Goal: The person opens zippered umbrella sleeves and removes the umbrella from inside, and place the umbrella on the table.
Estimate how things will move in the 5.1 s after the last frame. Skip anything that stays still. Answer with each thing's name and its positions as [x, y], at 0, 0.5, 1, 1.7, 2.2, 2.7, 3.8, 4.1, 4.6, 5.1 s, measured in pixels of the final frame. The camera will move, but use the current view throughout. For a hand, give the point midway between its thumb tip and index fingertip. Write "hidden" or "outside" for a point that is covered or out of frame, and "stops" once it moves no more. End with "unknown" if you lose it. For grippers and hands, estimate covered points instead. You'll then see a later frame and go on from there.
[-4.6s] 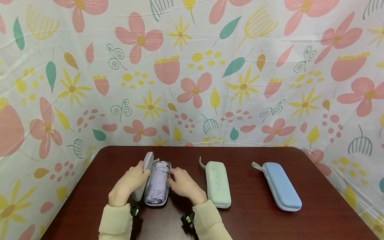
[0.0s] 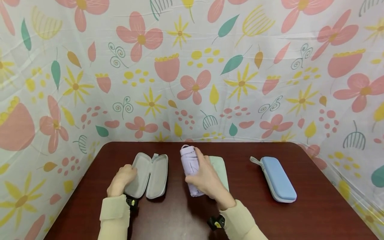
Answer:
folded lavender umbrella: [193, 171] [223, 176] [250, 189] [272, 212] [271, 220] [265, 222] [265, 226] stops
left hand: [140, 170] [140, 172] [141, 173] [141, 173] [141, 172] [141, 173] [140, 171] [141, 169] [142, 164] [142, 160]
right hand: [199, 162] [229, 166] [255, 179] [276, 202] [276, 211] [271, 213] [268, 213] [268, 214] [269, 209] [263, 191]

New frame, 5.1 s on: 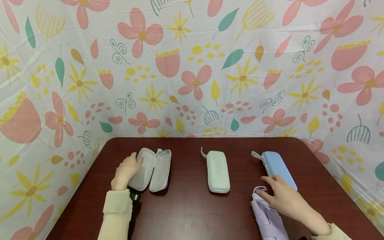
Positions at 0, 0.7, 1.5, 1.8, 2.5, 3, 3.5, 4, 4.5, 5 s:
left hand: [145, 155] [165, 151] [200, 156] [209, 160] [218, 164] [221, 168] [224, 169] [223, 169] [220, 170] [218, 170]
right hand: [263, 185] [254, 166] [240, 154] [232, 152] [221, 152] [221, 155] [221, 157] [220, 157] [220, 153] [223, 153]

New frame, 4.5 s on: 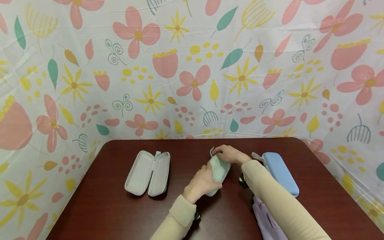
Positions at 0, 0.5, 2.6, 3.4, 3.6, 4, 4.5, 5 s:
mint green zippered umbrella case: [216, 174] [214, 173] [210, 173] stops
left hand: [220, 172] [217, 172] [212, 172] stops

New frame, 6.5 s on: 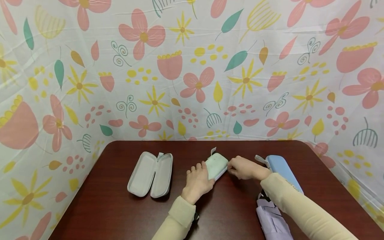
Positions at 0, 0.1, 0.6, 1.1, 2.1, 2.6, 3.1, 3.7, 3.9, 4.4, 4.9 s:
left hand: [215, 170] [215, 170] [215, 169] [217, 171] [224, 180] [224, 177] [223, 171] [219, 163] [218, 163] stops
right hand: [237, 172] [237, 172] [231, 175] [230, 175] [229, 173] [230, 176] [233, 178] [232, 178] [232, 178] [234, 177] [239, 177]

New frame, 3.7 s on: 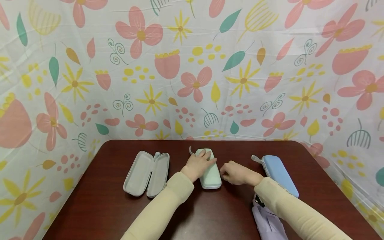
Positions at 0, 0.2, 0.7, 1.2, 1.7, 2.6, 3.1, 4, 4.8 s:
left hand: [216, 163] [215, 162] [214, 161] [213, 162] [211, 161] [208, 165] [207, 167] [207, 170] [209, 170]
right hand: [229, 178] [228, 178] [230, 177] [235, 176] [238, 174] stops

